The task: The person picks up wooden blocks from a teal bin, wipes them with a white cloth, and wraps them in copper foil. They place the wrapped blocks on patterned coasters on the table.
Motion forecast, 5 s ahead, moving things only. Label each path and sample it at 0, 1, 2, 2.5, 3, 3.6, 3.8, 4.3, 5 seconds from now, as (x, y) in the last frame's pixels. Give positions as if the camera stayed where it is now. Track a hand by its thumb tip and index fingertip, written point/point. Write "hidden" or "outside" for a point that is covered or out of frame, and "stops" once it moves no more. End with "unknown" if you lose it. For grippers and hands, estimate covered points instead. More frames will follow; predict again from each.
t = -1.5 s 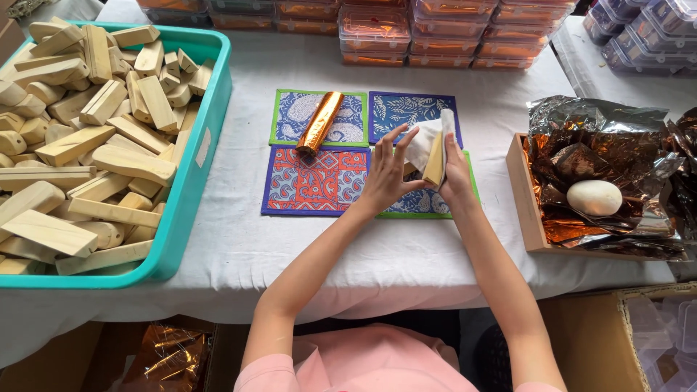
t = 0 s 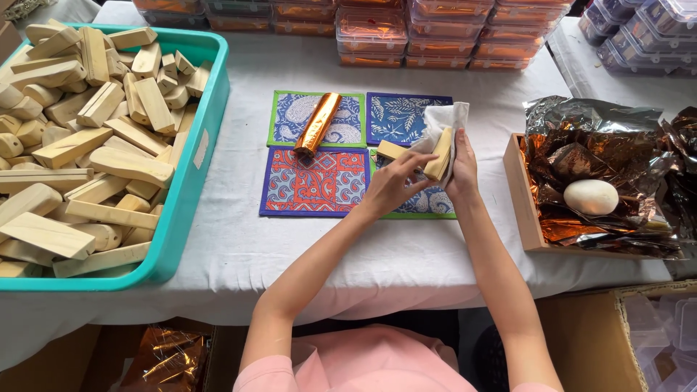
light wooden block: (439, 154) (412, 162) (403, 168) (408, 144) (426, 146) (444, 158) (437, 161) (416, 124) (447, 166)
white cloth: (441, 125) (428, 129) (451, 129) (420, 148) (439, 143) (443, 132) (436, 132) (420, 143) (463, 127)
left hand: (434, 187)/(434, 154) (394, 143)/(395, 135) (416, 162)/(417, 137) (403, 136)/(383, 113) (409, 145)/(398, 135) (434, 178)/(429, 161) (437, 182)/(424, 140) (420, 160)/(380, 116) (436, 189)/(439, 154)
right hand: (463, 130)/(446, 123) (443, 132)/(428, 136) (478, 129)/(456, 113) (426, 142)/(413, 137) (463, 129)/(447, 133) (463, 126)/(458, 107) (455, 129)/(436, 124) (421, 141)/(415, 130) (474, 128)/(464, 127)

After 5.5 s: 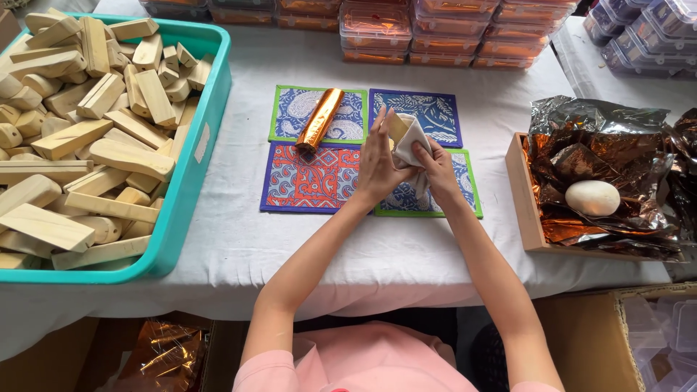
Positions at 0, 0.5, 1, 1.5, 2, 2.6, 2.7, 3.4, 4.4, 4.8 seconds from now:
light wooden block: (396, 131) (382, 131) (376, 129) (383, 132) (390, 133) (403, 155) (404, 154) (401, 154) (343, 116) (346, 116)
light wooden block: (403, 153) (403, 153) (403, 153) (412, 154) (442, 132) (419, 151) (420, 150) (413, 152) (333, 109) (326, 109)
white cloth: (413, 144) (462, 136) (469, 119) (469, 119) (469, 119) (469, 119) (469, 119) (469, 119) (462, 113) (458, 106)
left hand: (424, 172)/(386, 109) (409, 153)/(359, 104) (406, 148)/(348, 104) (406, 147)/(362, 109) (414, 168)/(375, 106) (415, 168)/(392, 112) (413, 166)/(387, 112) (411, 166)/(403, 147) (359, 120)/(347, 117) (366, 124)/(353, 120)
right hand: (419, 143)/(409, 139) (471, 130)/(481, 128) (446, 136)/(479, 121) (408, 167)/(409, 142) (441, 136)/(458, 112) (418, 149)/(419, 135) (418, 149)/(418, 136) (415, 156)/(416, 138) (465, 126)/(487, 107) (470, 112)/(473, 113)

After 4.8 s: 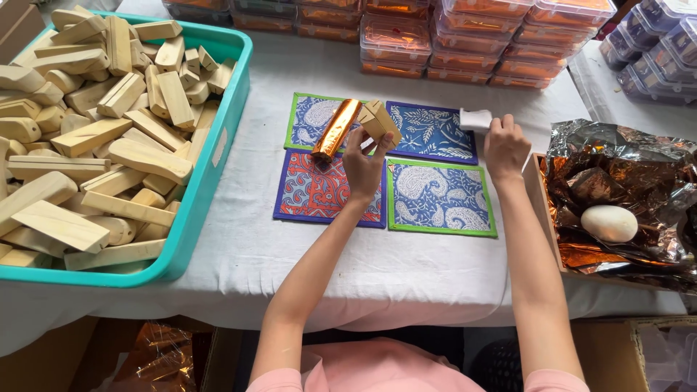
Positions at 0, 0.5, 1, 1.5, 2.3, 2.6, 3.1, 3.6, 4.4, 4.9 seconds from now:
light wooden block: (372, 125) (372, 123) (371, 124) (372, 123) (372, 123) (373, 123) (375, 123) (423, 156) (421, 168) (418, 174)
light wooden block: (384, 122) (382, 119) (382, 119) (383, 119) (383, 119) (384, 119) (386, 119) (432, 151) (423, 161) (420, 166)
white cloth: (482, 122) (523, 143) stops
left hand: (393, 134)/(379, 129) (389, 131)/(376, 126) (391, 131)/(376, 127) (391, 131)/(376, 127) (391, 131)/(377, 126) (392, 131)/(378, 126) (393, 131)/(379, 125) (425, 170)/(418, 153) (417, 180)/(420, 147) (396, 182)/(400, 159)
right hand: (492, 128)/(496, 130) (425, 153)/(425, 146) (415, 156)/(417, 153) (421, 160)/(418, 157) (465, 145)/(473, 130) (458, 152)/(475, 132) (472, 179)/(488, 153) (434, 162)/(449, 122) (428, 179)/(435, 159) (431, 186)/(431, 163)

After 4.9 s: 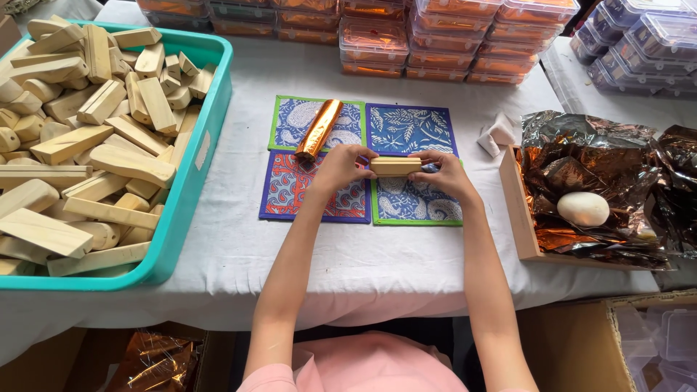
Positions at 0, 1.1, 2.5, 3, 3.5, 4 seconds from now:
light wooden block: (395, 169) (395, 166) (425, 163) stops
light wooden block: (395, 161) (395, 159) (422, 156) stops
copper and silver foil sheet: hidden hidden (605, 159) (601, 170) (611, 166) (617, 169)
left hand: (374, 178)/(376, 156) (376, 175)/(376, 151) (547, 171)/(537, 161) (543, 151)/(539, 151) (599, 176)/(563, 153) (592, 159)/(586, 153)
right hand: (408, 180)/(408, 158) (410, 178)/(410, 157) (574, 194)/(589, 143) (590, 206)/(594, 178) (592, 217)/(588, 183) (593, 216)/(589, 186)

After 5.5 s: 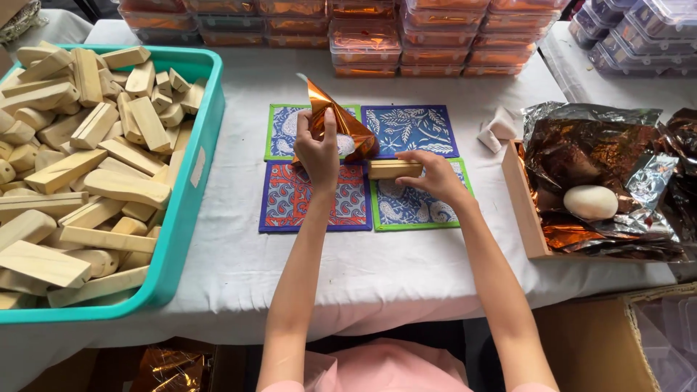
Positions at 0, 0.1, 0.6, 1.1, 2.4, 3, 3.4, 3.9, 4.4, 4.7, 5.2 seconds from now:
light wooden block: (394, 172) (394, 170) (392, 166) (450, 130) (418, 154) (409, 172) (401, 173) (400, 174) (408, 176) (411, 173) (414, 174)
light wooden block: (394, 163) (394, 162) (392, 158) (457, 123) (421, 146) (409, 165) (403, 180) (403, 181) hidden hidden hidden
copper and silver foil sheet: (340, 122) (330, 116) (328, 99) (382, 144) (405, 157) (391, 150) stops
left hand: (327, 111)/(325, 119) (327, 111)/(326, 120) (346, 115)/(344, 116) (411, 183)/(411, 166) (397, 189)/(393, 159) (396, 181)/(396, 151) (394, 183)/(384, 157) (399, 192)/(383, 170) (415, 204)/(408, 168) (409, 204)/(406, 196) (408, 189)/(405, 178)
right hand: (396, 183)/(396, 154) (397, 183)/(397, 159) (396, 177)/(395, 152) (445, 139)/(462, 124) (421, 165)/(426, 144) (411, 183)/(409, 160) (410, 185)/(407, 154) (412, 188)/(408, 159) stops

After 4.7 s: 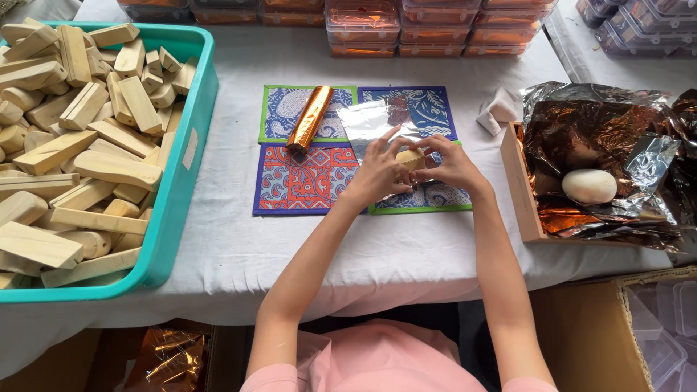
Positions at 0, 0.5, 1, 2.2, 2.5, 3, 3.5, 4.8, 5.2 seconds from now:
copper and silver foil sheet: (387, 137) (387, 136) (390, 134) (397, 138) (396, 138) (398, 140) (399, 139) (400, 132) (404, 142)
left hand: (408, 193)/(404, 184) (407, 177)/(403, 166) (408, 182)/(401, 153) (399, 168)/(391, 160) (406, 181)/(395, 158) (396, 171)/(394, 161) (402, 180)/(400, 162) (401, 178)/(398, 150) (400, 170)/(392, 156)
right hand: (415, 178)/(412, 150) (412, 175)/(408, 148) (414, 176)/(409, 148) (412, 166)/(409, 156) (412, 165)/(409, 156) (414, 161)/(411, 157) (415, 160)/(413, 158) (409, 171)/(405, 151) (410, 172)/(406, 156)

